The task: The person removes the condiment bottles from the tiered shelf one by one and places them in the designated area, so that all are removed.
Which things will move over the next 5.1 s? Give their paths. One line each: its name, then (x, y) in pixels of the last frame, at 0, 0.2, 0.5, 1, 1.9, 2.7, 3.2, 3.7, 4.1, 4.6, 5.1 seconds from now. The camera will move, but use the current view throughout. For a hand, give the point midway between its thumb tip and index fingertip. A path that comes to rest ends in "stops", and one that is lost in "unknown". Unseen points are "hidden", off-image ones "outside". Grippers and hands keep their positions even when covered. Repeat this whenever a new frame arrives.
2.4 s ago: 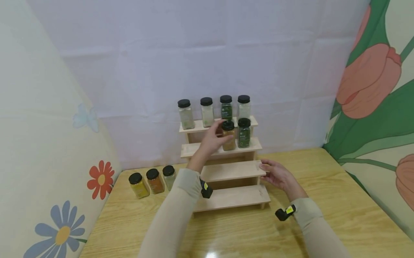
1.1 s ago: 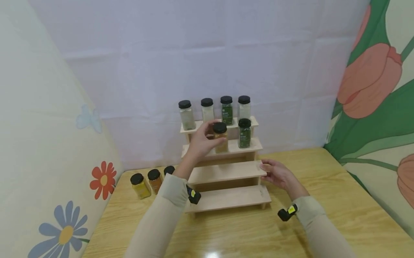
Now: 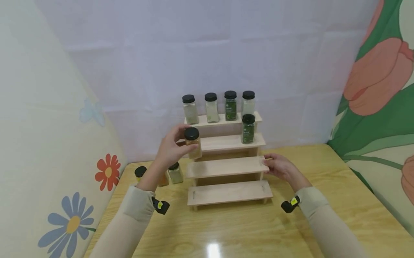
tan spice jar with black lid: (193, 143) (188, 146) (182, 151) (173, 161) (170, 175) (173, 183) (173, 186) stops
left hand: (182, 136) (178, 139) (171, 145) (163, 154) (160, 168) (162, 176) (161, 179) (162, 180) (162, 181) (162, 180) (161, 168)

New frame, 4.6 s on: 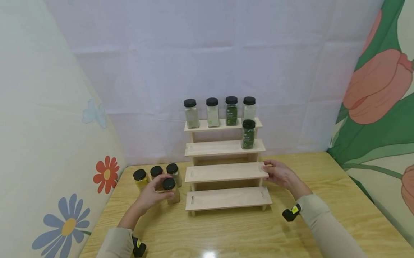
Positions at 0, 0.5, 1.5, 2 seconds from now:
left hand: (161, 183) (161, 171) (200, 138) (219, 128)

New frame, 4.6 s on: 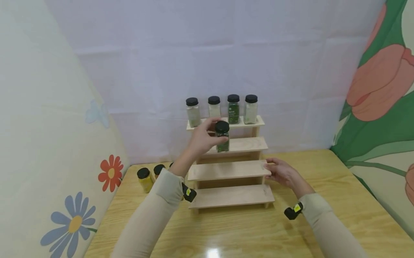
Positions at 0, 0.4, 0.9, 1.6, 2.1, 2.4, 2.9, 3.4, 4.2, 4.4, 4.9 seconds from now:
dark green herb jar with black lid: (223, 137) (210, 141) (197, 146) (177, 156) (163, 162) (158, 166) (151, 173) (152, 178) (154, 186) (155, 187) (157, 189)
left hand: (212, 129) (199, 134) (186, 138) (167, 148) (153, 155) (147, 159) (141, 165) (142, 171) (145, 178) (145, 179) (147, 181)

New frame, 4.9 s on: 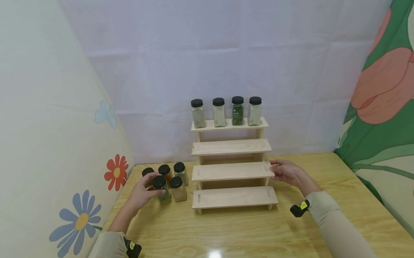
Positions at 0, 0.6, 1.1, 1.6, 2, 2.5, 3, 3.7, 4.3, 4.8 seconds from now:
left hand: (151, 180) (152, 182) (153, 183) (152, 183) (152, 183) (149, 168) (157, 151) (167, 126) (177, 110) (182, 109)

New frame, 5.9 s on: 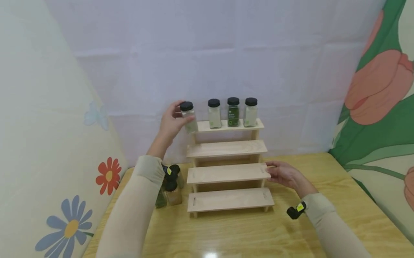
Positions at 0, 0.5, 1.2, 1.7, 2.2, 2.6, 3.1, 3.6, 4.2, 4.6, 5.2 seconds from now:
pale gray spice jar with black lid: (189, 117) (179, 127) (164, 145) (151, 155) (140, 165) (135, 170) (130, 177) (130, 184) (132, 192) (133, 196) (136, 199)
left hand: (177, 109) (168, 121) (155, 137) (142, 147) (131, 157) (126, 162) (122, 169) (122, 175) (122, 183) (124, 186) (127, 189)

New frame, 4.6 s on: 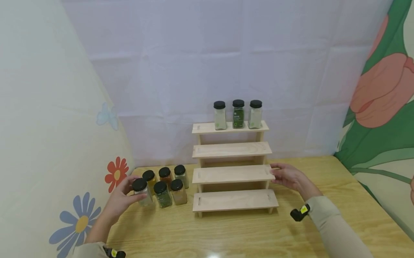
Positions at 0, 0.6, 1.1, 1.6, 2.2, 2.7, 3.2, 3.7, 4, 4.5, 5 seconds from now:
left hand: (132, 184) (135, 187) (136, 188) (137, 190) (137, 183) (146, 155) (170, 133) (186, 119) (196, 111) (204, 108) (207, 108)

